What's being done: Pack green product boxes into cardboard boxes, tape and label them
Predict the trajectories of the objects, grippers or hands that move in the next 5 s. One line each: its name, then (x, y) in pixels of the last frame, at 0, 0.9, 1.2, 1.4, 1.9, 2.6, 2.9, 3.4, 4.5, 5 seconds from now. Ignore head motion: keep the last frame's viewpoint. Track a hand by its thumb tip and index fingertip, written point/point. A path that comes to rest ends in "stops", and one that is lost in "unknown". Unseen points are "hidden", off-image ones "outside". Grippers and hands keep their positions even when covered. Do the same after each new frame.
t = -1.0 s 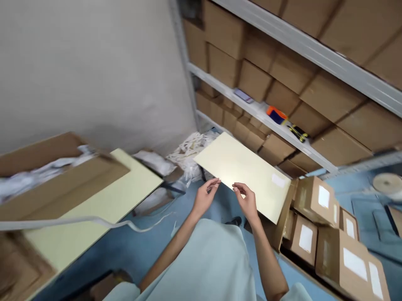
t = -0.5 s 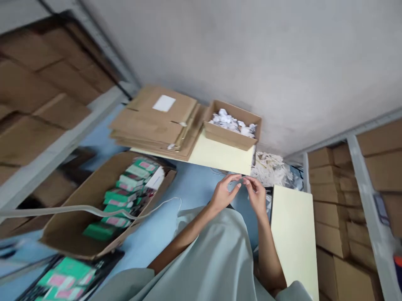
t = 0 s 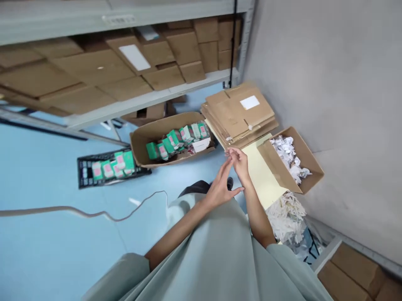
green and pink product box: hidden (170, 136) (170, 136) (170, 136) (166, 138) (160, 142) (148, 137) (166, 141) outside outside
left hand: (242, 188)/(233, 159) (136, 144)/(112, 128) (135, 135)/(121, 127) (142, 134)/(143, 134) (166, 145)/(166, 146) (151, 149)/(152, 148) (138, 145)/(141, 144) (151, 144)/(155, 144) outside outside
right hand: (228, 149)/(226, 150) (113, 125)/(124, 134) (124, 128)/(133, 134) (143, 131)/(149, 135) unknown

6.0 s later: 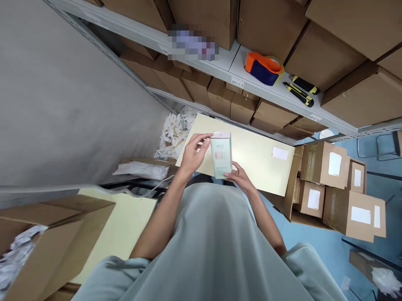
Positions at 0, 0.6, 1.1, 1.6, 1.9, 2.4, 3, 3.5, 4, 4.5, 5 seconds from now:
green and pink product box: (221, 156) (218, 160) (207, 154) (197, 151) (193, 150) (198, 146) (203, 141) (198, 141) (200, 139) (201, 141) (203, 142)
left hand: (211, 139)/(212, 137) (215, 133)/(214, 135) (203, 120)/(206, 126) (188, 121)/(197, 125) (181, 115)/(201, 123) (202, 124)/(211, 121) (193, 112)/(204, 118) (197, 124)/(200, 121) (202, 124)/(199, 119) (190, 118)/(200, 117) (212, 137)/(209, 123)
right hand: (223, 174)/(226, 162) (225, 171)/(218, 176) (226, 163)/(214, 170) (226, 159)/(210, 163) (221, 158)/(202, 163) (218, 154)/(212, 157) (218, 155)/(223, 151) (220, 155)/(206, 160) (203, 162)/(223, 149) (213, 161)/(211, 160) (210, 159)/(214, 156)

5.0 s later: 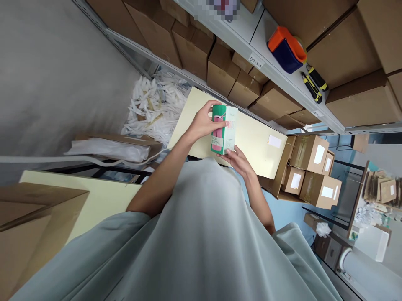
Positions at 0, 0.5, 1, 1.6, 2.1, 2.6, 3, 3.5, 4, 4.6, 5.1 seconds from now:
green and pink product box: (224, 130) (227, 134) (230, 138) (213, 137) (195, 136) (196, 112) (192, 108) (196, 109) stops
left hand: (230, 125)/(223, 107) (221, 115)/(225, 109) (213, 143)/(206, 141) (203, 118)/(204, 113) (191, 115)/(196, 115) (197, 102)/(202, 94) (178, 114)/(178, 102) (145, 192)/(141, 184) (71, 297)/(59, 292) outside outside
right hand: (224, 147)/(224, 143) (225, 154)/(228, 146) (241, 145)/(247, 133) (213, 158)/(215, 149) (188, 148)/(191, 145) (182, 121)/(188, 119) (195, 127)/(200, 128) (175, 163)/(177, 163) (96, 261)/(97, 265) outside outside

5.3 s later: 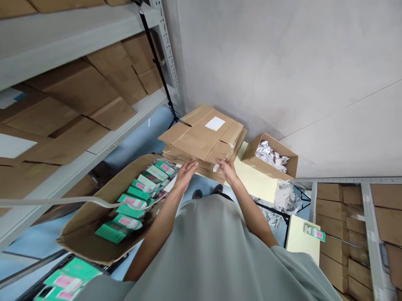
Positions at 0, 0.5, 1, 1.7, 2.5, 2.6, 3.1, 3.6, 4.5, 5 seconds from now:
brown cardboard box with white label: (204, 135) (218, 129) (276, 174) (326, 272) (333, 290) (335, 291) (344, 297) outside outside outside
left hand: (198, 162)/(194, 161) (205, 159)/(202, 160) (270, 193)/(265, 185) (328, 254)/(318, 243) unknown
right hand: (217, 160)/(223, 162) (226, 182)/(231, 182) (323, 232)/(319, 225) outside outside outside outside outside outside outside

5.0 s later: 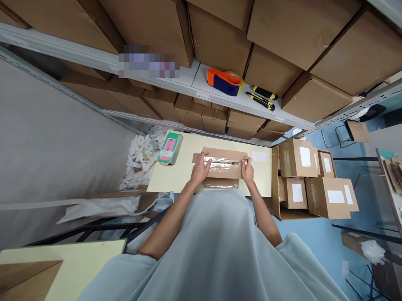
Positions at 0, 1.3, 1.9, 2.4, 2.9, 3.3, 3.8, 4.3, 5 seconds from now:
orange and blue tape dispenser: (225, 82) (225, 82) (219, 81) (219, 139) (218, 160) (203, 165) (210, 173) (214, 180) (219, 190)
left hand: (210, 159)/(208, 153) (203, 146)/(207, 147) (204, 112)/(216, 100) (208, 154)/(210, 151) (206, 172)/(208, 167) (179, 166)/(184, 157) (179, 188)/(188, 178) (181, 201)/(186, 202) (180, 229)/(195, 223)
right hand: (242, 160)/(241, 159) (240, 136)/(241, 131) (222, 89)/(226, 81) (215, 145)/(218, 140) (210, 167)/(210, 164) (203, 179)/(205, 169) (219, 180)/(217, 180) (221, 184)/(219, 186) (219, 193)/(223, 194)

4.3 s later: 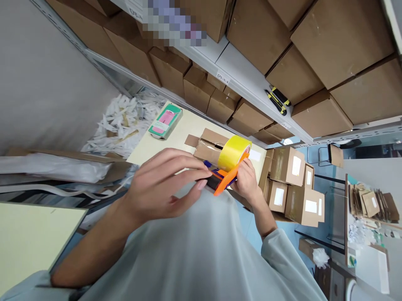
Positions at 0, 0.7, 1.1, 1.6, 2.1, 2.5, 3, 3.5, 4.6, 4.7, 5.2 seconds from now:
orange and blue tape dispenser: (227, 166) (228, 177) (228, 176) (226, 173) (221, 166) (224, 168) (219, 148) (216, 148) (217, 152) (217, 152) hidden
left hand: (203, 177)/(212, 180) (197, 206)/(216, 202) (201, 202)/(215, 203) (204, 186)/(217, 190) (192, 177)/(200, 178) (192, 150)/(190, 151) (193, 136)/(190, 141) (196, 141)/(193, 146) (203, 146)/(201, 141) stops
right hand: (227, 172)/(225, 173) (221, 181)/(224, 183) (226, 180)/(225, 179) (219, 182)/(220, 180) (220, 179)/(220, 177) (224, 176)/(231, 174) (213, 148)/(228, 153) (208, 149)/(225, 154) (210, 152)/(220, 154) (208, 153)/(217, 152) unknown

